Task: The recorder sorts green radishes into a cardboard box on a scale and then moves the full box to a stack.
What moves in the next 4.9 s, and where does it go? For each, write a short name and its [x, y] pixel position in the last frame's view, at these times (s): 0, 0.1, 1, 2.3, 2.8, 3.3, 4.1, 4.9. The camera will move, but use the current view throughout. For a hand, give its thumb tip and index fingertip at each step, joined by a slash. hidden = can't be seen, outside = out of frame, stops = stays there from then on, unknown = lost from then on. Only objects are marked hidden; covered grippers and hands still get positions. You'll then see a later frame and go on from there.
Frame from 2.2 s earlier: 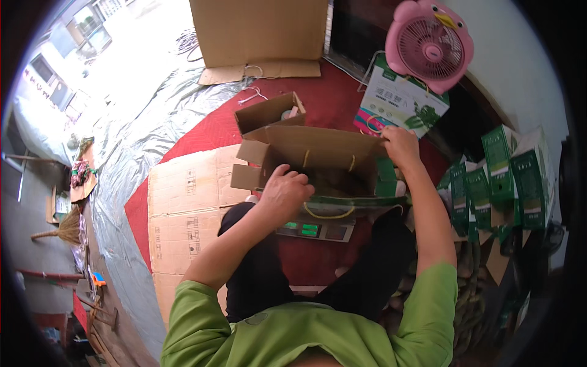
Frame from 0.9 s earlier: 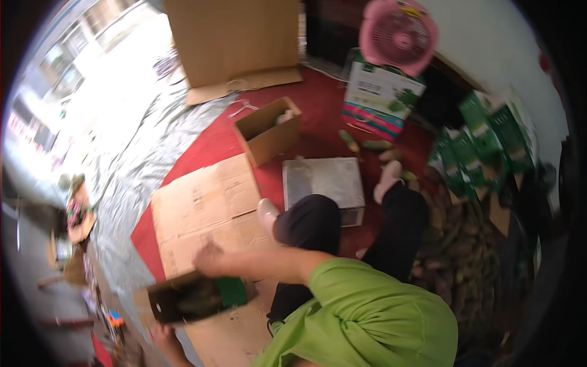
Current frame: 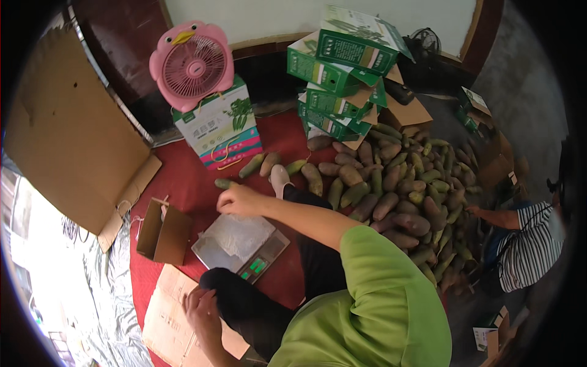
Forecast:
green printed cardboard radish box: [360, 42] [360, 42] [357, 42] [372, 30] [255, 106] [213, 222] [224, 220] [219, 232]
left hand: [213, 299]/[213, 293] [235, 277]/[235, 272] [235, 276]/[233, 273] [229, 281]/[226, 276] [229, 284]/[227, 278] [226, 286]/[223, 282] [211, 275]/[204, 262] [196, 281]/[196, 271]
right hand: [221, 210]/[221, 209] [255, 183]/[255, 184] [405, 50]/[411, 55] outside [255, 3]/outside [235, 179]/[226, 171] [283, 179]/[273, 183] [258, 191]/[254, 185]

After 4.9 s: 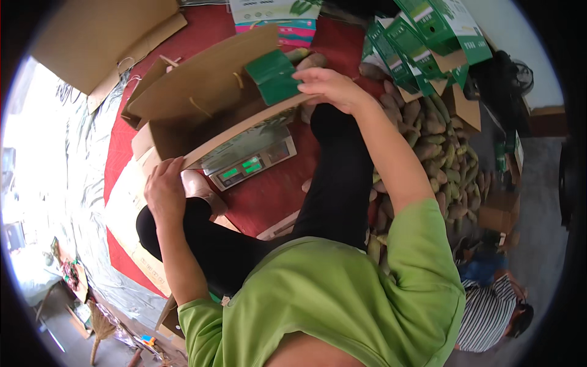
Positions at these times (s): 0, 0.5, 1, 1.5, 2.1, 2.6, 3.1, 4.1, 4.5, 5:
green printed cardboard radish box: [225, 115] [230, 109] [220, 107] [231, 106] [228, 106] [221, 110] [214, 109] [237, 101] [226, 106] [228, 107]
long green radish with a purplish end: [374, 163] [374, 163] [374, 163] [370, 165] [372, 159] [343, 67] [226, 116] hidden hidden [239, 114]
left hand: [176, 172]/[180, 159] [187, 162]/[190, 151] [180, 166]/[184, 152] [191, 168]/[197, 151] [193, 170]/[197, 154] [197, 169]/[199, 152] [195, 166]/[199, 151] [189, 161]/[197, 146] [185, 171]/[193, 152] [195, 170]/[199, 154]
right hand: [300, 85]/[295, 76] [362, 114]/[360, 107] [365, 190]/[367, 187] [363, 167]/[373, 164] [371, 162]/[382, 151] [379, 78]/[389, 53] [231, 104]/[230, 86] [365, 195]/[369, 199] [357, 191]/[357, 201] [357, 198]/[366, 201]

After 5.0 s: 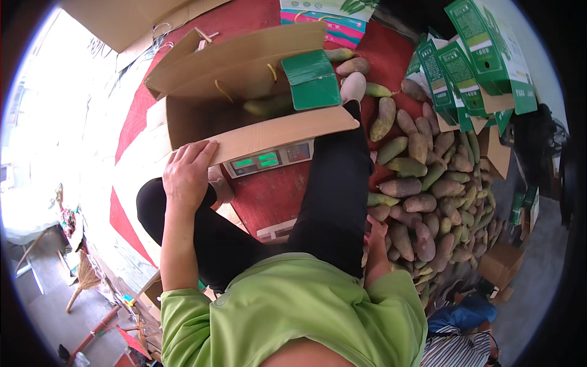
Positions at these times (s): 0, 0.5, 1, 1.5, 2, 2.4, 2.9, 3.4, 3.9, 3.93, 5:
green printed cardboard radish box: [252, 99] [242, 101] [236, 103] [232, 105] [253, 99] [253, 95] [252, 98] [241, 102] [232, 102] [231, 104] [255, 100]
brown oblong radish: [370, 225] [395, 126] [205, 94] hidden hidden hidden hidden hidden hidden hidden hidden
plump purple-brown radish: [370, 167] [370, 167] [370, 167] [370, 167] [370, 167] [370, 167] [370, 167] [376, 158] [324, 51] [306, 52] [240, 107]
left hand: [204, 160]/[212, 144] [209, 159]/[215, 143] [210, 159]/[216, 142] [203, 154]/[211, 141] [195, 153]/[207, 138] [193, 154]/[206, 137] [197, 162]/[207, 144] [205, 165]/[211, 146] [209, 160]/[217, 143] [209, 160]/[216, 144] [200, 153]/[210, 137]
right hand: [367, 216]/[376, 221] [401, 146]/[426, 118] [244, 105]/[226, 69] [226, 93]/[223, 63] [389, 174]/[392, 168] [363, 197]/[369, 196] [353, 173]/[371, 172] [374, 173]/[379, 171] [360, 95]/[363, 38] [342, 94]/[340, 38] [392, 144]/[395, 133]

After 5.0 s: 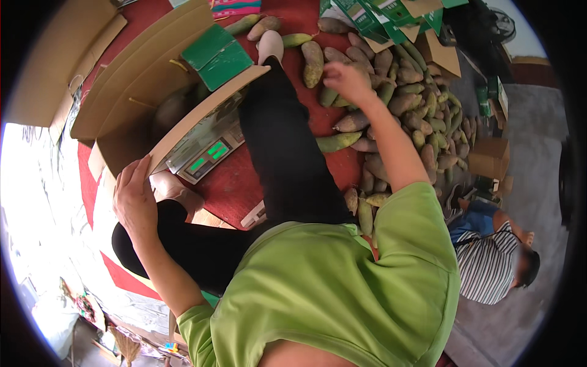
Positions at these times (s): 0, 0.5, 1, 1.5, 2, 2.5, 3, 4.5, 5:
green printed cardboard radish box: [170, 101] [165, 100] [169, 102] [164, 108] [165, 106] [160, 109] [166, 114] [170, 106] [166, 106]
curved yellow-green radish: [338, 142] [338, 142] [340, 133] [327, 116] [268, 11] [136, 120] hidden hidden [177, 122]
yellow-brown radish with a thin root: hidden hidden hidden hidden hidden hidden [378, 206] [382, 195] [372, 138]
left hand: [142, 176]/[144, 156] [138, 185]/[142, 161] [146, 184]/[146, 164] [148, 177]/[148, 160] [150, 175]/[151, 158] [148, 174]/[150, 157] [141, 173]/[144, 156] [149, 175]/[148, 159] [159, 180]/[158, 164]
right hand: [326, 80]/[325, 69] [334, 145]/[338, 151] [331, 139]/[333, 143] [332, 133]/[343, 122] [292, 30]/outside [180, 96]/[153, 82] [293, 64]/[285, 43] [376, 186]/[377, 177] [381, 133]/[388, 120]

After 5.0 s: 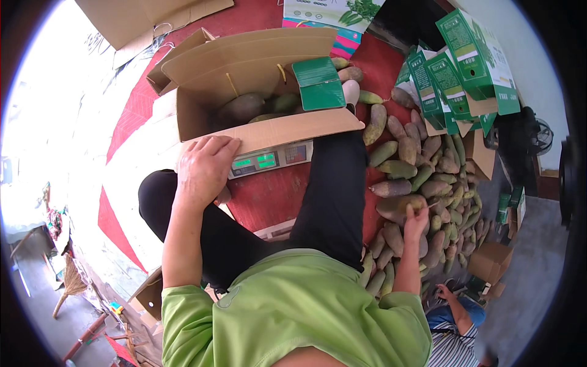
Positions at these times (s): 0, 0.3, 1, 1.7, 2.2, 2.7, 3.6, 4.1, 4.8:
green printed cardboard radish box: [259, 99] [258, 98] [248, 105] [258, 111] stops
yellow-brown radish with a thin root: [401, 207] [417, 124] [261, 108] [269, 99] stops
pale green oval radish: [366, 269] [366, 269] [366, 269] [366, 269] [366, 269] [369, 271] [367, 268] [401, 209] [250, 89]
left hand: [228, 155]/[234, 142] [232, 151]/[236, 139] [236, 155]/[231, 135] [232, 178]/[237, 180] outside outside outside outside [204, 141]/[196, 113]
right hand: [409, 207]/[418, 198] [444, 136]/[457, 119] [257, 87]/[255, 63] [372, 223]/[371, 223] [337, 259]/[337, 262] [356, 261]/[356, 259] [360, 262]/[372, 256] [405, 206]/[418, 198] [278, 72]/[295, 47]

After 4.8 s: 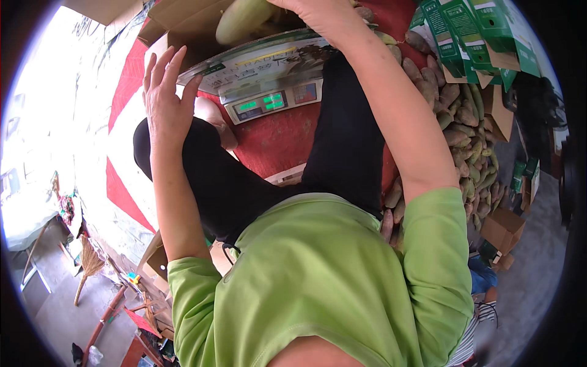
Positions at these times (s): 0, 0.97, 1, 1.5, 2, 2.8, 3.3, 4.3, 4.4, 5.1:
green printed cardboard radish box: [248, 44] [248, 44] [248, 44] [248, 44] [248, 44] [248, 44] [248, 44] [237, 24] [242, 25] [114, 91]
right hand: outside [384, 170]/[383, 167] [383, 172]/[382, 170] [369, 187]/[368, 190] [375, 194]/[376, 192] [388, 137]/[389, 134] [372, 4]/outside outside outside outside

